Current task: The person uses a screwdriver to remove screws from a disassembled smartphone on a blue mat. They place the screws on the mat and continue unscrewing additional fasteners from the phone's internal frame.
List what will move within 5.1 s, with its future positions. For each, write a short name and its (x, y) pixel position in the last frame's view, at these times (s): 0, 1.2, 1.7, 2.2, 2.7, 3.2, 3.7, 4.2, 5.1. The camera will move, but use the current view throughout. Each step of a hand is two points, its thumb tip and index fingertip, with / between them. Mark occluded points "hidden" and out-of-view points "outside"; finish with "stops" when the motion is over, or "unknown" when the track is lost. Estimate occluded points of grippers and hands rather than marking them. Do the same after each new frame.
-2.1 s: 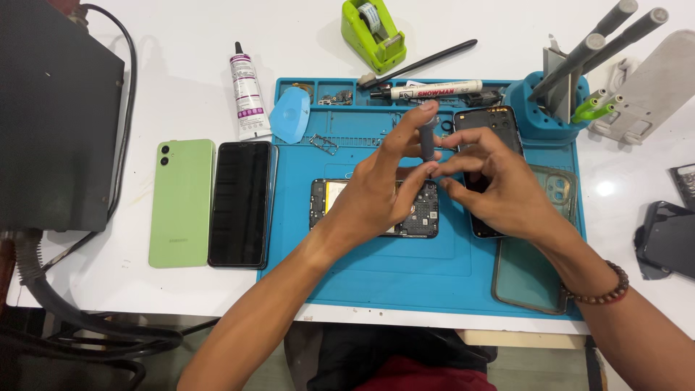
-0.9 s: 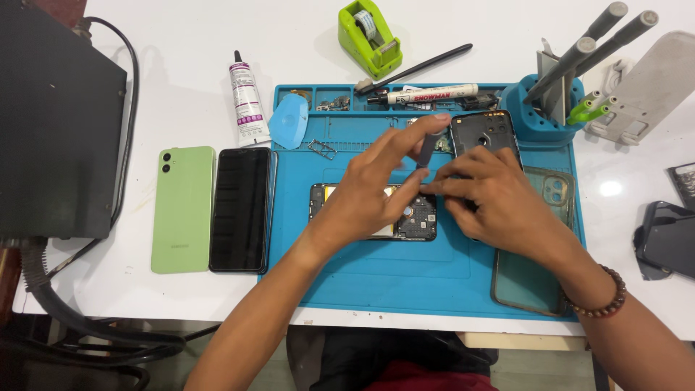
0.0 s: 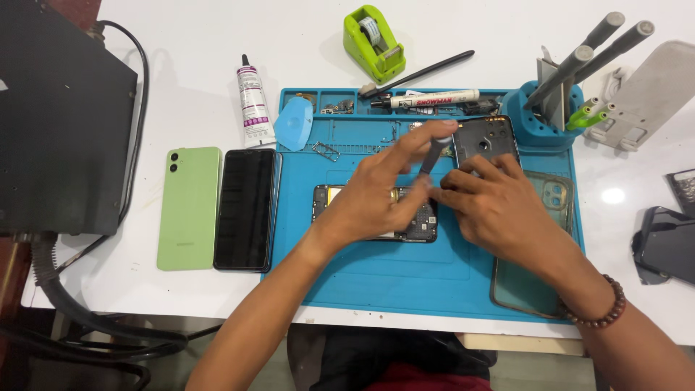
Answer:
gray-blue precision screwdriver: (430, 162) (431, 157) (390, 123) (406, 168) (418, 170) (413, 171) (408, 166) (369, 101) (385, 131)
left hand: (432, 181)/(445, 127) (438, 197)/(441, 127) (403, 156)/(397, 98) (421, 201)/(389, 188) (423, 194)/(396, 195) (424, 190)/(392, 190) (420, 184)/(392, 183) (376, 127)/(382, 105) (399, 149)/(360, 87)
right hand: (461, 213)/(436, 192) (430, 258)/(435, 190) (428, 257)/(438, 187) (433, 218)/(434, 190) (437, 191)/(430, 187) (435, 189)/(429, 185) (433, 194)/(427, 181) (419, 212)/(414, 186) (423, 201)/(423, 178)

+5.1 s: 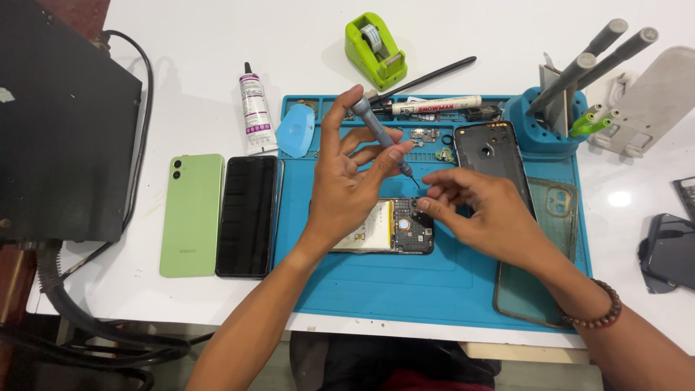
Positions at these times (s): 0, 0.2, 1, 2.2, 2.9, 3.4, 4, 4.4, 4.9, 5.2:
gray-blue precision screwdriver: (383, 137) (387, 140) (389, 143) (416, 158) (419, 171) (419, 166) (422, 172) (382, 131) (374, 131) (374, 136)
left hand: (397, 155)/(358, 92) (402, 157)/(361, 93) (405, 162)/(364, 97) (422, 181)/(425, 130) (419, 198)/(433, 135) (423, 189)/(434, 129) (424, 204)/(430, 143) (395, 153)/(366, 96) (388, 148)/(359, 92) (391, 152)/(349, 90)
right hand: (422, 207)/(423, 182) (428, 199)/(422, 193) (430, 197)/(428, 189) (438, 209)/(418, 193) (422, 237)/(429, 171) (419, 264)/(430, 160) (421, 260)/(432, 164) (416, 251)/(430, 158) (416, 255)/(425, 162) (426, 207)/(426, 175)

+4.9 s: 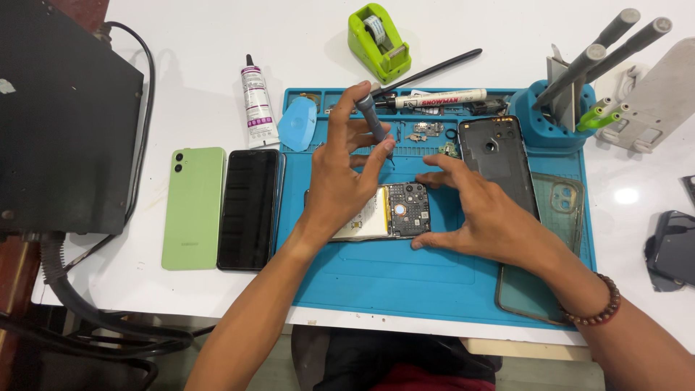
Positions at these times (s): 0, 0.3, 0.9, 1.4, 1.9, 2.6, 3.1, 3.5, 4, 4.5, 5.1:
gray-blue precision screwdriver: (376, 126) (376, 131) (377, 133) (388, 138) (391, 139) (422, 170) (433, 194) (437, 204) (440, 209) (433, 202) (440, 210)
left hand: (390, 144)/(361, 86) (393, 148)/(351, 85) (393, 146)/(339, 87) (408, 160)/(357, 93) (408, 161)/(359, 93) (426, 199)/(423, 129) (431, 221)/(448, 156) (427, 228)/(454, 172) (426, 233)/(458, 182) (434, 226)/(448, 183) (435, 233)/(464, 188)
right hand: (417, 252)/(427, 158) (428, 203)/(429, 172) (434, 191)/(431, 172) (436, 192)/(435, 180) (436, 191)/(435, 181) (454, 219)/(427, 207) (460, 235)/(426, 228) (460, 236)/(431, 230) (457, 235)/(441, 229) (440, 224)/(433, 202) (433, 249)/(425, 179)

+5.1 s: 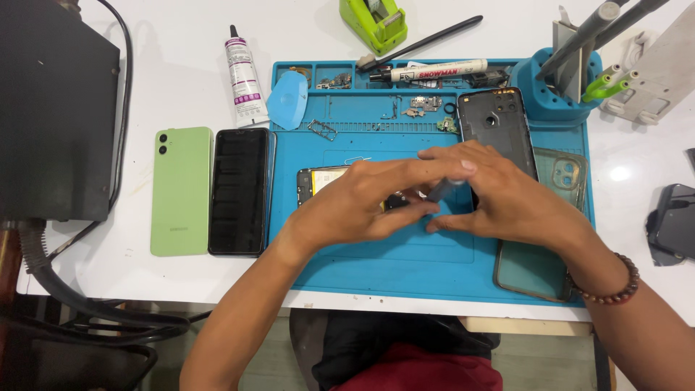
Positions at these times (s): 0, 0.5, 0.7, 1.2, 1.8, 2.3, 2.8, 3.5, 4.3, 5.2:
gray-blue precision screwdriver: (441, 191) (439, 192) (436, 195) (434, 196) (437, 188) (437, 191) (435, 195) (435, 195) (359, 81) (361, 97)
left hand: (435, 216)/(467, 166) (427, 221)/(460, 169) (433, 227)/(457, 168) (432, 235)/(445, 177) (437, 219)/(466, 153) (433, 220)/(462, 161) (429, 224)/(459, 166) (424, 238)/(443, 177) (378, 105)/(342, 39) (381, 116)/(320, 50)
right hand: (432, 231)/(423, 158) (434, 223)/(423, 153) (436, 224)/(423, 157) (437, 223)/(423, 161) (427, 227)/(426, 183) (430, 222)/(419, 175) (436, 223)/(420, 153) (439, 213)/(422, 154) (415, 220)/(412, 154) (425, 183)/(428, 145)

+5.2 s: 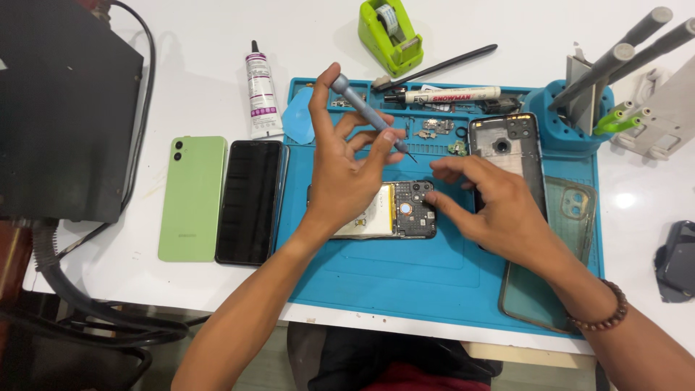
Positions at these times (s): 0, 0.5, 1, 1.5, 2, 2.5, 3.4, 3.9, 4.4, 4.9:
gray-blue precision screwdriver: (372, 117) (382, 130) (386, 130) (420, 154) (438, 186) (443, 197) (443, 201) (444, 201) (443, 202) (431, 187)
left hand: (390, 136)/(335, 70) (397, 144)/(342, 80) (405, 154)/(352, 82) (430, 186)/(414, 119) (437, 218)/(450, 152) (438, 239)/(457, 175) (446, 234)/(460, 176) (441, 230)/(465, 173) (441, 232)/(464, 178) (436, 224)/(441, 141)
right hand: (431, 203)/(435, 166) (434, 190)/(431, 176) (433, 193)/(434, 182) (440, 211)/(432, 190) (475, 240)/(436, 223) (471, 227)/(444, 215) (446, 251)/(439, 175) (439, 252)/(428, 181) (443, 248)/(434, 184) (438, 254)/(434, 166)

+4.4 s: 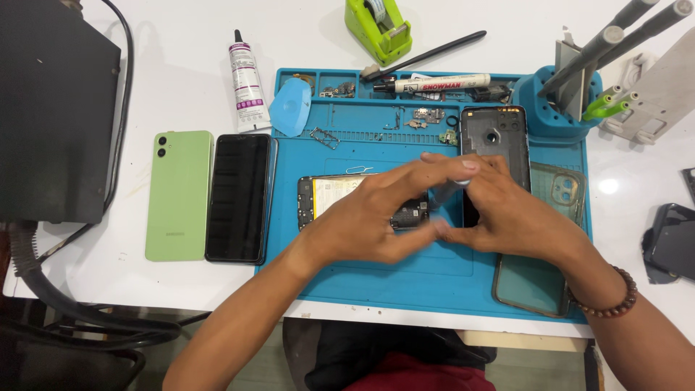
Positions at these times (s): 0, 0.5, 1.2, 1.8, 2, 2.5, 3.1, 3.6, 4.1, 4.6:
gray-blue precision screwdriver: (444, 194) (429, 179) (441, 197) (441, 205) (440, 203) (439, 203) (441, 207) (438, 199) (438, 221) (442, 225)
left hand: (441, 225)/(467, 169) (435, 216)/(440, 132) (432, 223)/(455, 167) (422, 233)/(459, 182) (420, 230)/(456, 178) (421, 226)/(457, 178) (428, 235)/(457, 182) (426, 229)/(452, 171) (420, 239)/(454, 205) (442, 241)/(458, 216)
right hand: (441, 239)/(430, 175) (436, 246)/(430, 157) (436, 244)/(429, 163) (435, 243)/(427, 160) (435, 243)/(425, 164) (435, 244)/(427, 161) (437, 245)/(429, 162) (434, 245)/(426, 162) (436, 242)/(425, 163) (444, 234)/(425, 156)

